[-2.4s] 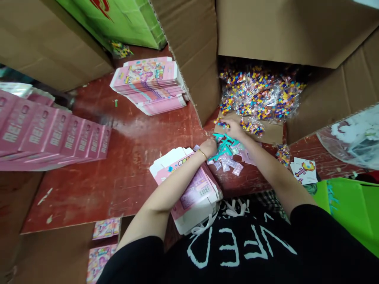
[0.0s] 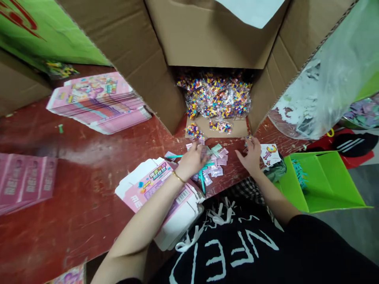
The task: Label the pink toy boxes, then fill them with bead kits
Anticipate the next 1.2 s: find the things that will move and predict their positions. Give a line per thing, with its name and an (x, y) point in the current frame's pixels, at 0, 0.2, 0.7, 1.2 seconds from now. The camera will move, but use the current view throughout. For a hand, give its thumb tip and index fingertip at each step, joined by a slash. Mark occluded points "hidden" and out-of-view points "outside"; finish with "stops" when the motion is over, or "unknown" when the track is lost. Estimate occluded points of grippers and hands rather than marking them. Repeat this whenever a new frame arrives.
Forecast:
small bag of colorful beads: (194, 131) (192, 130) (188, 120) (199, 121)
small bag of colorful beads: (250, 144) (248, 145) (230, 125) (234, 126)
left hand: (206, 155)/(204, 146) (208, 148)/(206, 139) (199, 127)/(195, 118) (216, 140)/(210, 124)
right hand: (237, 150)/(241, 140) (246, 150)/(246, 142) (217, 131)/(227, 119) (248, 167)/(244, 165)

